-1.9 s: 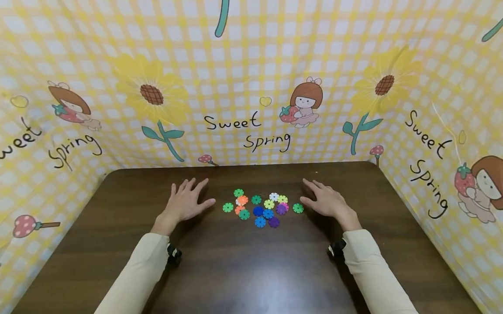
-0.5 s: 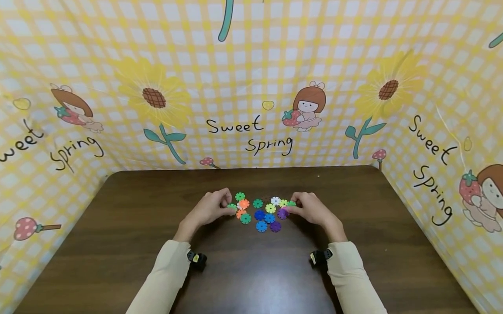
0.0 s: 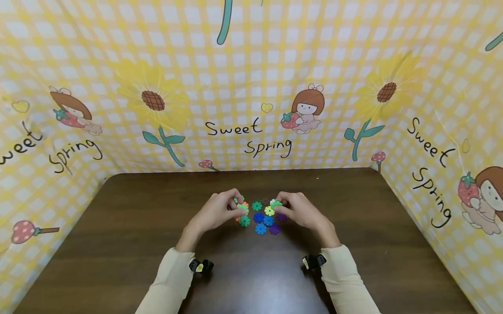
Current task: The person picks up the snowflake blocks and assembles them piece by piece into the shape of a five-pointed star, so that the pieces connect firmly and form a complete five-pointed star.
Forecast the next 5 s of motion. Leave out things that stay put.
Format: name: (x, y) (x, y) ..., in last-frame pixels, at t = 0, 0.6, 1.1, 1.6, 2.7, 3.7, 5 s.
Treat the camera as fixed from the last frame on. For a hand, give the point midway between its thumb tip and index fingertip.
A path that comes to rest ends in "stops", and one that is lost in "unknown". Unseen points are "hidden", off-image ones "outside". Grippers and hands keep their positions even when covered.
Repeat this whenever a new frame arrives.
light green snowflake block: (243, 208) (255, 211) (256, 213) (257, 215) (254, 213) (257, 213) (258, 209)
light green snowflake block: (277, 205) (266, 208) (263, 208) (263, 210) (259, 207) (263, 207) (262, 201)
purple snowflake block: (281, 217) hidden hidden hidden (282, 214) (269, 211) (267, 208)
left hand: (236, 208) (247, 206) stops
right hand: (267, 207) (258, 208) (256, 209) (256, 213) (272, 215) (262, 212) (257, 210)

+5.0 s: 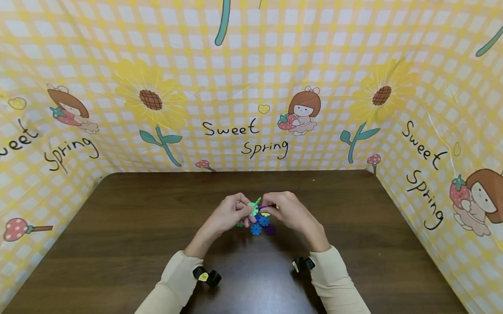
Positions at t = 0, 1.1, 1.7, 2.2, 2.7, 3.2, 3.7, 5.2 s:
light green snowflake block: (254, 209) (287, 196) (308, 205) (301, 204) stops
light green snowflake block: (258, 201) (292, 192) (312, 199) hidden hidden hidden hidden (306, 199)
purple snowflake block: (263, 208) hidden (316, 202) hidden hidden hidden (311, 204) (311, 204)
purple snowflake block: hidden (295, 205) (295, 205) (295, 205) (290, 204) (287, 206) (270, 204) (260, 210)
teal green snowflake block: (240, 221) (240, 221) (240, 221) (238, 220) (243, 220) (247, 218) (251, 216) (252, 216)
left hand: (245, 207) (236, 216) (234, 219) (234, 219) (239, 222) (241, 219) (243, 217) (244, 215)
right hand: (253, 210) (286, 197) (306, 201) (292, 201) (282, 203) (278, 207) (263, 207) (251, 210)

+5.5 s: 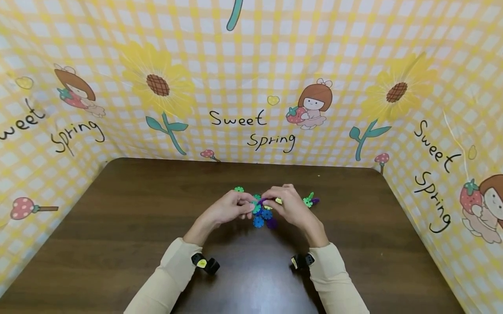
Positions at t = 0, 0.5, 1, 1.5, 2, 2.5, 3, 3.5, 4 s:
purple snowflake block: (263, 201) (263, 198) (260, 196) (262, 198) (262, 198) (262, 198) (266, 197) (270, 197) (274, 196)
teal green snowflake block: (256, 208) (258, 205) (255, 203) (257, 205) (257, 205) (257, 205) (257, 205) (257, 210) (268, 202)
pink snowflake block: (284, 210) (284, 210) (281, 210) (279, 213) (272, 205) (268, 202) (268, 204) (264, 208) (278, 201)
right hand: (254, 201) (268, 204) (273, 210) (269, 212) (263, 207) (259, 204) (259, 206) (257, 210) (270, 205)

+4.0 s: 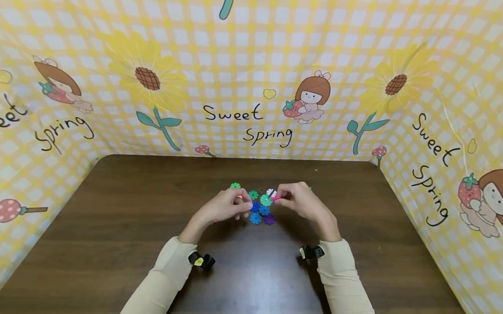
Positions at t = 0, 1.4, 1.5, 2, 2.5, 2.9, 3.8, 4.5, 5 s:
purple snowflake block: (272, 194) hidden hidden (317, 208) stops
teal green snowflake block: (266, 200) (309, 212) stops
pink snowflake block: (276, 198) (319, 215) stops
orange snowflake block: hidden (235, 207) (235, 208) (244, 215) (249, 215) (250, 212) (251, 208) stops
yellow-green snowflake block: (279, 197) (279, 197) (279, 197) (280, 197) (276, 203) (268, 206) (262, 203) stops
left hand: (243, 205) (227, 207) (227, 208) (235, 213) (242, 215) (243, 211) stops
right hand: (267, 202) (290, 197) (282, 197) (269, 194) (266, 203) (259, 209) (254, 207) (251, 208) (247, 209)

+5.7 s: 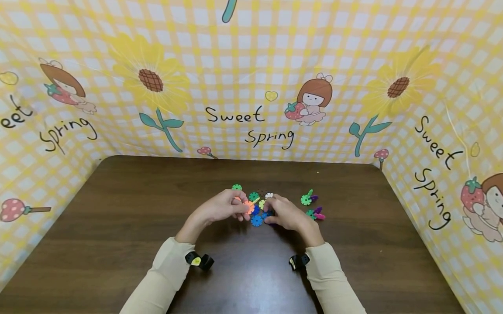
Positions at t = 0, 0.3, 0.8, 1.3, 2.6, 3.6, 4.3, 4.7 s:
orange snowflake block: (249, 208) (249, 207) (249, 204) (250, 205) (251, 203) (307, 231) (317, 237) (317, 237)
yellow-green snowflake block: (256, 201) (256, 199) (255, 196) (255, 196) (256, 193) (310, 224) (319, 228) (319, 228)
light blue snowflake block: (265, 215) (266, 215) (260, 206) (259, 202) (260, 200) (317, 230) hidden hidden
white snowflake block: hidden hidden hidden hidden hidden (236, 199) (237, 210) (235, 219)
left hand: (240, 206) (240, 206) (240, 203) (241, 203) (243, 201) (233, 197) (232, 203) (233, 204)
right hand: (256, 216) (256, 214) (253, 206) (251, 203) (249, 201) (303, 224) (278, 218) (262, 219)

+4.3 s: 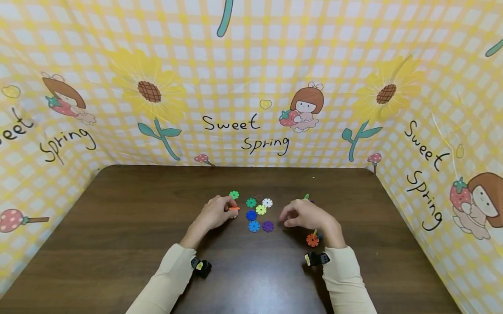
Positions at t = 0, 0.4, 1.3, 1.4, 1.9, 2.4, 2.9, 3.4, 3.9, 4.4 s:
orange snowflake block: (235, 208) (237, 210) (250, 214) (250, 214) (251, 214) (252, 213) (250, 211) (251, 211) (246, 203) (245, 199)
purple snowflake block: (268, 226) (268, 225) (265, 219) (263, 216) (262, 213) (262, 211) (261, 209) (262, 209) (255, 202) (253, 198)
left hand: (230, 209) (230, 209) (240, 217) (241, 217) (242, 214) (243, 213) (242, 211) (244, 211) (240, 203) (238, 199)
right hand: (275, 222) (259, 224) (255, 220) (254, 218) (254, 216) (254, 215) (253, 212) (253, 212) (245, 220) (246, 228)

